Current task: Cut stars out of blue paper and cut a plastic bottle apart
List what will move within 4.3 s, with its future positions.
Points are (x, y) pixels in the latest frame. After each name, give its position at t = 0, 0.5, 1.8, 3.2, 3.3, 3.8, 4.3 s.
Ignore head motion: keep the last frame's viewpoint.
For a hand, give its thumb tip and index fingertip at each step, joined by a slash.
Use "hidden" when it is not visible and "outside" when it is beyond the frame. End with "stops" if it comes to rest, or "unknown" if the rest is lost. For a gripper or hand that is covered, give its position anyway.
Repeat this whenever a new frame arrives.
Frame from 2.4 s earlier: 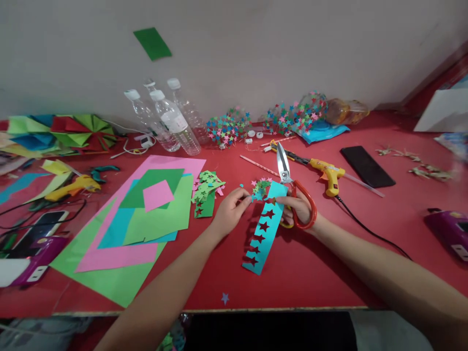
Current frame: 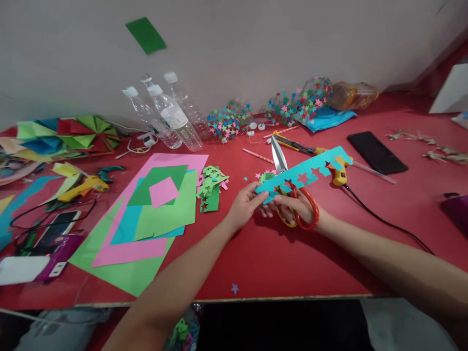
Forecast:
blue paper strip with star cutouts: (303, 173) (269, 144) (221, 158) (237, 163) (235, 163) (239, 165) (240, 167)
scissors with red and yellow handles: (288, 183) (293, 177) (276, 206) stops
left hand: (271, 192)/(266, 195) (255, 178)/(253, 183) (225, 179)/(225, 180) (234, 184)/(238, 190) (234, 184)/(237, 190) (233, 184)/(237, 191) (232, 186)/(233, 193)
right hand: (272, 195)/(289, 216) (277, 185)/(289, 207) (268, 221)/(290, 220) (265, 216)/(282, 226) (264, 216)/(282, 227) (265, 217)/(284, 228) (267, 219)/(286, 228)

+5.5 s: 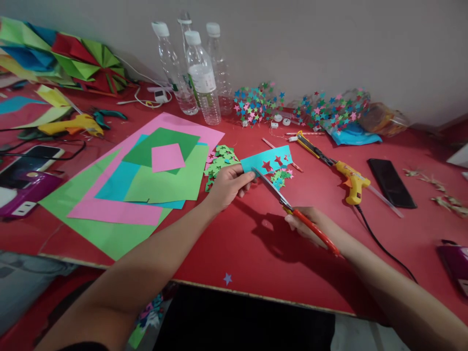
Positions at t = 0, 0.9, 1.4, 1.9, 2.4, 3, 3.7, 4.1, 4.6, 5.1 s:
blue paper strip with star cutouts: (267, 160) (263, 150) (261, 151) (261, 150) (278, 153) (275, 176) (271, 178) stops
left hand: (255, 174)/(252, 182) (257, 172)/(257, 187) (260, 171)/(259, 188) (260, 171)/(258, 188) (252, 167)/(250, 177) (249, 163)/(248, 170) (250, 168)/(251, 176) stops
right hand: (281, 218)/(297, 231) (285, 216)/(285, 234) (278, 215)/(287, 238) (277, 215)/(289, 235) (280, 215)/(292, 231) stops

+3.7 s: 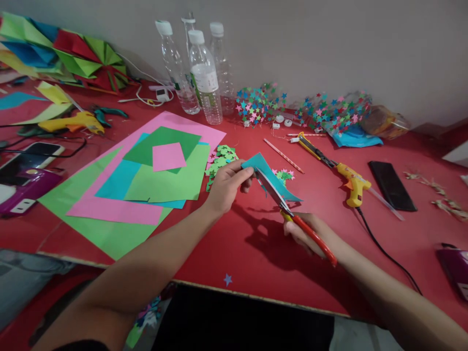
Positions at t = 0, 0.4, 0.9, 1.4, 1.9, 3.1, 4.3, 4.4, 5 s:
blue paper strip with star cutouts: (273, 179) (273, 180) (272, 180) (271, 179) (269, 182) (279, 165) (273, 177) (271, 175) (271, 181)
left hand: (252, 168)/(253, 177) (253, 168)/(253, 176) (252, 166)/(251, 177) (252, 167)/(252, 177) (250, 167)/(248, 174) (260, 175)/(255, 185) (254, 167)/(256, 175) (254, 168)/(256, 174) (252, 172)/(250, 181)

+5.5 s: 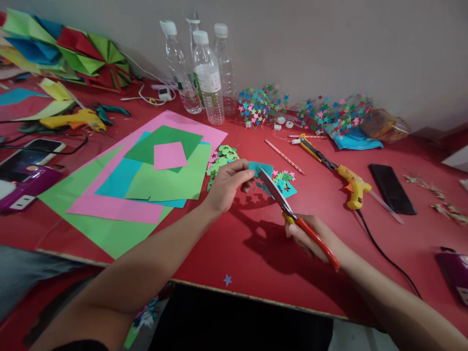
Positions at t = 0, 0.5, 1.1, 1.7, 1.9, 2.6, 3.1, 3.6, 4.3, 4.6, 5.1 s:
scissors with red and yellow handles: (292, 215) (294, 213) (292, 215) (293, 214) (293, 214) (292, 214) (290, 214) (292, 214) (295, 219) (296, 218) (301, 222)
left hand: (254, 172)/(251, 180) (258, 170)/(252, 183) (254, 170)/(252, 179) (254, 170)/(251, 179) (254, 170)/(251, 179) (255, 171)/(253, 183) (262, 175)/(260, 187) (262, 175)/(261, 187) (259, 175)/(260, 186) (259, 173)/(259, 185) (265, 181)/(268, 189)
right hand: (286, 227)/(293, 239) (284, 223)/(296, 238) (288, 228)/(296, 241) (283, 225)/(297, 239) (282, 226)/(297, 239) (287, 223)/(294, 239) (287, 221)/(289, 241) (284, 221)/(294, 240) (283, 235)/(301, 243) stops

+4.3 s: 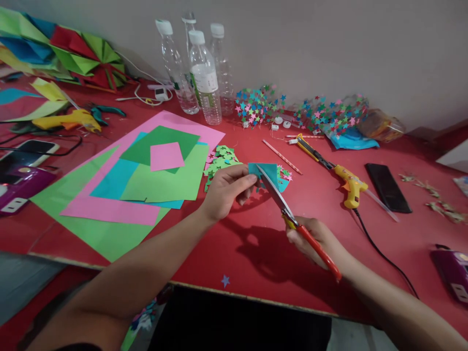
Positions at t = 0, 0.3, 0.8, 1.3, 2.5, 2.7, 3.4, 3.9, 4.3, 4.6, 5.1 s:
blue paper strip with star cutouts: (270, 176) (272, 175) (274, 173) (330, 143) (199, 182) (202, 180) (201, 160) (212, 173) (207, 177) (201, 183) (193, 167)
scissors with red and yellow handles: (292, 219) (293, 218) (298, 222) (336, 196) (282, 219) (283, 217) (286, 217) (286, 214) (283, 219) (283, 220) (286, 219)
left hand: (256, 176)/(257, 186) (256, 173)/(256, 186) (262, 181)/(265, 189) (257, 180)/(256, 182) (251, 168)/(250, 167) (251, 169)/(252, 168) (251, 176)/(246, 180) (257, 172)/(257, 176) (254, 173)/(253, 176) (252, 167)/(253, 174) (249, 167)/(248, 173)
right hand: (280, 235)/(298, 243) (282, 233)/(300, 241) (284, 235)/(301, 242) (324, 206)/(310, 221) (279, 228)/(281, 246) (278, 226)/(279, 245) (277, 228)/(286, 242) (284, 220)/(281, 243) (277, 227)/(279, 247) (274, 229)/(279, 248) (284, 231)/(286, 246)

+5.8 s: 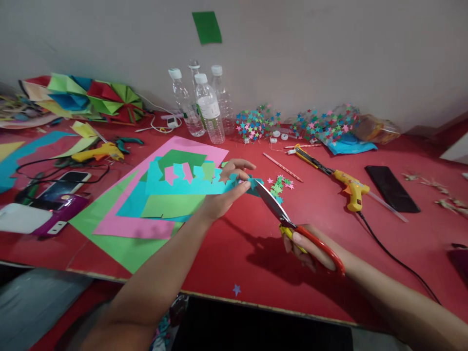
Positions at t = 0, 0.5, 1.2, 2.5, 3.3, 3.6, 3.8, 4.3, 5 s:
blue paper strip with star cutouts: (199, 185) (199, 186) (200, 183) (201, 176) (202, 180) (210, 192) (210, 195) stops
right hand: (290, 234)/(291, 253) (288, 234)/(292, 250) (287, 234)/(292, 251) (284, 235)/(298, 247) (282, 234)/(295, 246) (285, 230)/(290, 249) (284, 230)/(287, 250) (283, 228)/(287, 250) (282, 225)/(291, 243)

